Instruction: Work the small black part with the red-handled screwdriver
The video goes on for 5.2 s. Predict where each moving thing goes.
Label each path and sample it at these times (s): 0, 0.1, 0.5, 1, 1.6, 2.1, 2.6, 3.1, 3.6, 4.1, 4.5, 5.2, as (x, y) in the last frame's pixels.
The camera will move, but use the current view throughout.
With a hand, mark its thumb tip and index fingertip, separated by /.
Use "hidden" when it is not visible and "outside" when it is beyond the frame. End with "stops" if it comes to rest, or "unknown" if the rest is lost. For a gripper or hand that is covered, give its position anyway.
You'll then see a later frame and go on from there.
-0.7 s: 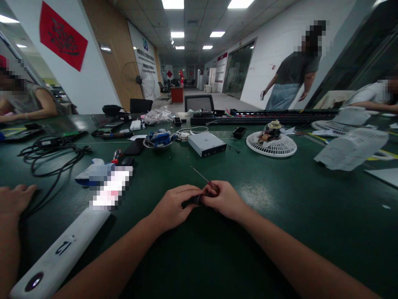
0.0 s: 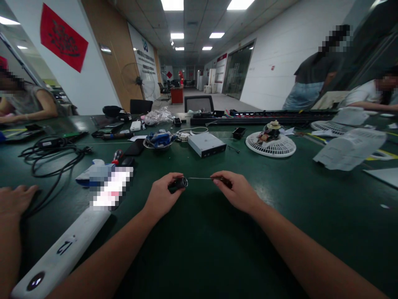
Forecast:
small black cylindrical part: (178, 184) (180, 185) (182, 188) (184, 190) (185, 191) (186, 192) (185, 186) (178, 177) (186, 191) (191, 198) (194, 202) (182, 184)
red-handled screwdriver: (212, 179) (210, 182) (211, 182) (212, 184) (212, 183) (213, 187) (213, 184) (200, 189) (213, 177) (207, 180) (208, 183) (210, 179)
small round metal cap: (185, 183) (186, 183) (189, 187) (191, 189) (192, 189) (194, 191) (200, 195) (200, 192) (201, 189) (199, 195) (195, 190) (188, 181)
left hand: (182, 189)/(183, 176) (184, 190)/(185, 179) (186, 193)/(190, 182) (187, 194)/(192, 184) (188, 195)/(193, 184) (188, 196)/(194, 185) (186, 190)/(191, 177) (178, 179)/(181, 171) (188, 195)/(192, 186) (194, 201)/(202, 191) (195, 203)/(205, 195) (186, 189)/(187, 176)
right hand: (215, 181)/(209, 179) (213, 183)/(208, 181) (213, 183)/(208, 183) (213, 185)/(209, 186) (213, 184)/(210, 186) (212, 185)/(209, 188) (212, 183)/(218, 193) (200, 201)/(203, 197) (202, 192)/(204, 188) (199, 196)/(205, 192) (199, 201)/(205, 197) (212, 181)/(208, 182)

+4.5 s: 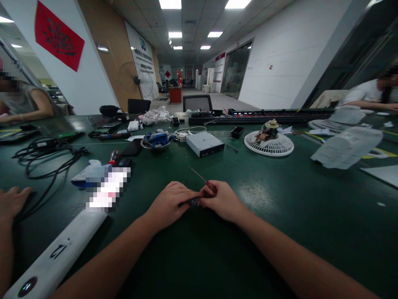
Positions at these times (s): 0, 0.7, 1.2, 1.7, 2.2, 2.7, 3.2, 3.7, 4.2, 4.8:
small black cylindrical part: (192, 203) (180, 184) (180, 187) (183, 191) (184, 193) (184, 192) (184, 193) (184, 193) (180, 188) (183, 191)
red-handled screwdriver: (206, 183) (208, 179) (209, 183) (212, 182) (211, 182) (212, 184) (212, 186) (214, 185) (214, 178) (214, 176)
small round metal cap: (192, 190) (186, 181) (186, 185) (189, 189) (192, 191) (191, 191) (191, 192) (200, 193) (200, 193) (203, 190)
left hand: (193, 204)/(203, 195) (184, 189)/(185, 176) (184, 192)/(186, 178) (186, 196)/(189, 183) (187, 197)/(191, 183) (187, 197)/(191, 183) (188, 197)/(192, 184) (188, 198)/(192, 185) (186, 191)/(185, 180) (188, 195)/(189, 183)
right hand: (197, 201)/(203, 197) (210, 181)/(206, 182) (212, 184)/(206, 183) (214, 183)/(209, 184) (214, 184)/(209, 186) (213, 184)/(210, 187) (214, 184)/(211, 189) (215, 184)/(212, 189) (213, 176)/(217, 188) (204, 191)/(206, 187)

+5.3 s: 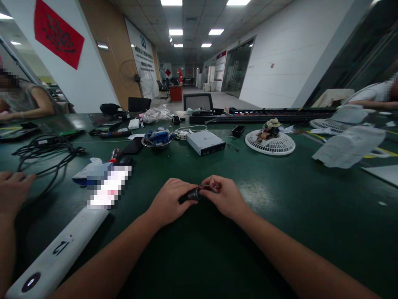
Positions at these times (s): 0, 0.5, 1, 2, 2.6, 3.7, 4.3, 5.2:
small black cylindrical part: (190, 195) (192, 194) (179, 183) (183, 189) (184, 190) (181, 188) (178, 181) (189, 194)
red-handled screwdriver: (208, 186) (207, 179) (211, 178) (211, 182) (212, 181) (207, 186) (214, 170) (211, 177)
small round metal cap: (199, 193) (192, 186) (186, 181) (191, 188) (191, 188) (196, 194) (206, 193) (198, 192)
left hand: (195, 201)/(200, 188) (195, 200)/(200, 187) (185, 189)/(185, 176) (188, 194)/(191, 181) (187, 194)/(192, 181) (183, 191)/(189, 180) (182, 185)/(183, 175) (193, 200)/(198, 188)
right hand: (201, 192)/(208, 192) (201, 187)/(204, 191) (217, 175)/(210, 177) (214, 175)/(209, 183) (214, 175)/(210, 184) (207, 183)/(207, 187) (205, 190)/(211, 182) (202, 192)/(213, 189)

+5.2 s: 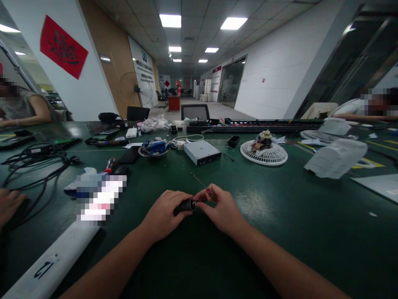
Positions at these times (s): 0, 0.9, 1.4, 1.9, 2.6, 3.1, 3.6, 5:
small black cylindrical part: (185, 206) (188, 215) (192, 217) (180, 198) (177, 196) (178, 199) (178, 199) (175, 196)
red-handled screwdriver: (206, 189) (201, 194) (205, 188) (207, 184) (205, 194) (206, 196) (206, 197) (194, 202)
small round metal cap: (193, 204) hidden hidden (186, 197) (183, 195) (184, 197) (185, 198) hidden
left hand: (189, 212)/(194, 200) (190, 218)/(200, 209) (192, 219)/(203, 210) (183, 203)/(186, 191) (180, 202)/(183, 189) (181, 203)/(184, 191) (181, 204)/(184, 192) (178, 200)/(181, 190)
right hand: (198, 204)/(209, 201) (196, 213)/(204, 207) (197, 214)/(205, 203) (209, 187)/(206, 195) (207, 194)/(201, 193) (206, 195)/(203, 196) (207, 196)/(203, 198) (197, 209)/(196, 208)

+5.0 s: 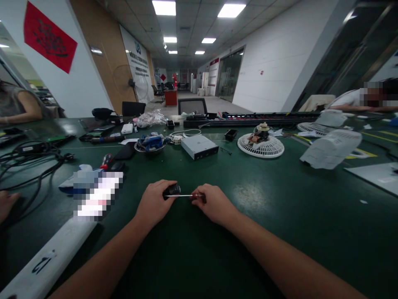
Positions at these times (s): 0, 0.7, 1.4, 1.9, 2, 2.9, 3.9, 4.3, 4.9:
small black cylindrical part: (172, 190) (183, 202) (187, 209) (172, 190) (170, 190) (177, 195) (174, 193) (180, 200) (183, 199)
red-handled screwdriver: (192, 196) (198, 186) (198, 205) (205, 184) (204, 186) (204, 191) (214, 176) (201, 193) (208, 186)
small round metal cap: hidden (192, 201) (184, 193) (179, 188) (177, 188) (184, 193) (189, 196) (191, 198) (193, 197)
left hand: (176, 194)/(178, 184) (188, 207)/(193, 195) (193, 216)/(199, 205) (177, 194)/(177, 184) (176, 194)/(176, 183) (181, 200)/(183, 188) (180, 198)/(181, 186) (186, 206)/(189, 195) (188, 206)/(191, 194)
right hand: (195, 203)/(193, 201) (193, 199)/(199, 196) (199, 204)/(203, 204) (206, 184)/(203, 186) (207, 186)/(201, 185) (203, 187)/(202, 192) (214, 185)/(214, 185) (194, 200)/(203, 196) (194, 196)/(208, 193)

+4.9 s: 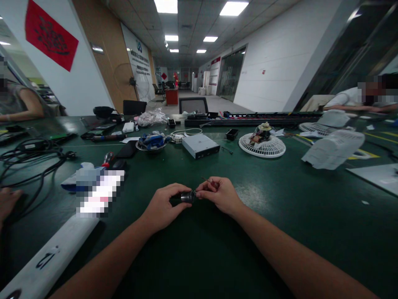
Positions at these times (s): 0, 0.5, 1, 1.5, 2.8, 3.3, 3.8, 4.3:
small black cylindrical part: (185, 197) (183, 200) (186, 202) (189, 201) (175, 192) stops
red-handled screwdriver: (210, 184) (203, 190) (203, 198) (202, 195) (205, 186) stops
small round metal cap: (194, 195) (193, 198) hidden hidden (182, 190) stops
left hand: (189, 204)/(192, 192) (190, 207)/(194, 196) (192, 212)/(198, 199) (190, 202)/(199, 191) (179, 195)/(181, 185) (181, 197)/(183, 187) stops
right hand: (195, 195)/(209, 192) (193, 199)/(200, 196) (196, 202)/(201, 200) (195, 200)/(202, 201) (206, 185)/(203, 187) stops

